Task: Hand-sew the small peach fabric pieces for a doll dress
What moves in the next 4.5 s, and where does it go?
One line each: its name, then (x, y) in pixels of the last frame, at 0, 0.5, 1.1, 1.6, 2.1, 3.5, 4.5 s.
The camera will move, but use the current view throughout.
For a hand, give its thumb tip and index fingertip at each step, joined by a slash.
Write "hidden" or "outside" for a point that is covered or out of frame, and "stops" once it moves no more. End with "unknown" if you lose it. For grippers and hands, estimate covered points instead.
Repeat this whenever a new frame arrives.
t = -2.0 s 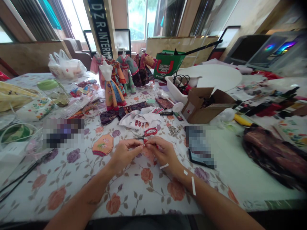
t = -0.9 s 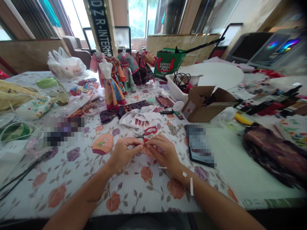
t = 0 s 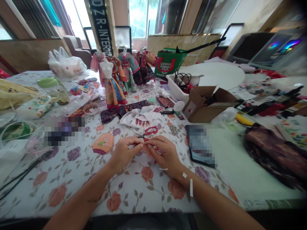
peach fabric piece with red trim: (144, 146) (144, 146) (145, 145) (140, 140) (121, 125) (114, 124) (122, 126)
red-handled scissors: (148, 133) (148, 133) (148, 133) (148, 133) (148, 141) (132, 128) (148, 133)
left hand: (143, 144)/(146, 146) (144, 144)/(147, 146) (141, 139)/(142, 140) (135, 134)/(136, 135) (115, 123)/(115, 122) (111, 121)/(112, 119) (119, 123)/(120, 122)
right hand: (150, 145)/(144, 145) (150, 144)/(146, 145) (167, 125)/(164, 129) (179, 116)/(176, 119) (149, 135)/(146, 136) (136, 128)/(133, 131) (214, 95)/(215, 90)

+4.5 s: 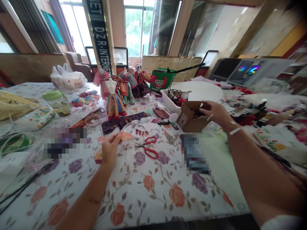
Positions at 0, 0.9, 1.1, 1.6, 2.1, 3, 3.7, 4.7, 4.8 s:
peach fabric piece with red trim: (124, 136) (142, 154) (146, 157) (147, 153) (145, 150) (146, 150) (145, 153) stops
left hand: (122, 134)/(122, 133) (142, 151)/(143, 151) (143, 152)/(144, 149) (139, 146)/(137, 143) (145, 150)/(148, 149) (144, 148)/(146, 147) (145, 147)/(148, 149) stops
right hand: (201, 109)/(202, 105) (146, 157)/(142, 153) (147, 155)/(146, 156) (148, 151)/(148, 153) (146, 153)/(145, 152) (146, 154)/(145, 147) (151, 150)/(145, 148) (151, 149)/(148, 150) (151, 149)/(148, 150)

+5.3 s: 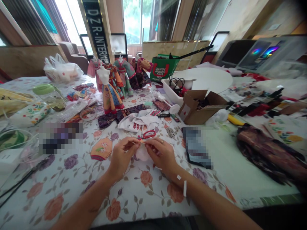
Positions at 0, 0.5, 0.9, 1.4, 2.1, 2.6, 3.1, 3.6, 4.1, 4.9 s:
left hand: (139, 144)/(139, 142) (140, 145)/(143, 141) (138, 143)/(144, 140) (141, 147)/(144, 141) (141, 147)/(143, 139) (141, 147)/(143, 140) (141, 147)/(142, 142) (141, 147)/(144, 144) (140, 147)/(140, 143) (141, 148)/(145, 145)

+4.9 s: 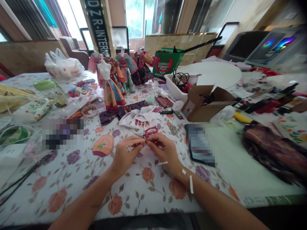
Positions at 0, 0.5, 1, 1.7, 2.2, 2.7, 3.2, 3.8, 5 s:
left hand: (143, 145)/(147, 142) (141, 142)/(144, 139) (142, 143)/(144, 140) (142, 144)/(144, 141) (142, 143)/(144, 140) (141, 143)/(144, 140) (141, 143)/(143, 140) (141, 143)/(142, 138) (142, 144)/(142, 137)
right hand: (148, 141)/(147, 142) (147, 143)/(148, 141) (149, 141)/(148, 142) (149, 143)/(144, 140) (149, 144)/(143, 141) (148, 145)/(141, 141) stops

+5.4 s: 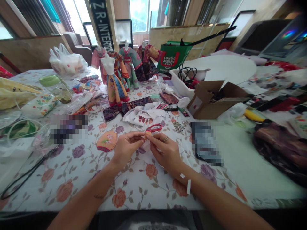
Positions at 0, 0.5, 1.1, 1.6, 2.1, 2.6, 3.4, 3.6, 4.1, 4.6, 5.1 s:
right hand: (154, 142)/(145, 137) (153, 142)/(145, 136) (153, 142)/(145, 136) (153, 142)/(145, 136) (153, 142)/(145, 136) (152, 142)/(145, 136) (152, 141)/(146, 139) (152, 141)/(146, 138) (152, 141)/(145, 137) (153, 142)/(149, 138) (150, 140)/(149, 145)

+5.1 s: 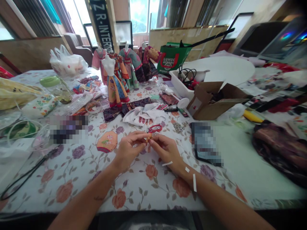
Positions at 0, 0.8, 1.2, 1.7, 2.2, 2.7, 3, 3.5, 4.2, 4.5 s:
peach fabric piece with red trim: (148, 139) (147, 141) (146, 142) (148, 141) (147, 141) (149, 146) (150, 148) (148, 147) (151, 144) (149, 144)
left hand: (148, 144)/(151, 135) (147, 139)/(146, 141) (147, 142)/(147, 146) (146, 139)/(146, 145) (147, 140)/(146, 144) (148, 142)/(146, 141) (146, 135)/(149, 140) (145, 139)/(144, 142) (147, 140)/(144, 130) (146, 138)/(142, 133)
right hand: (150, 140)/(149, 146) (148, 144)/(149, 149) (147, 146)/(147, 150) (148, 146)/(148, 151) (147, 144)/(146, 150) (152, 141)/(150, 138) (153, 138)/(153, 140) (147, 147)/(144, 145) (151, 141)/(151, 146) (152, 137)/(150, 144)

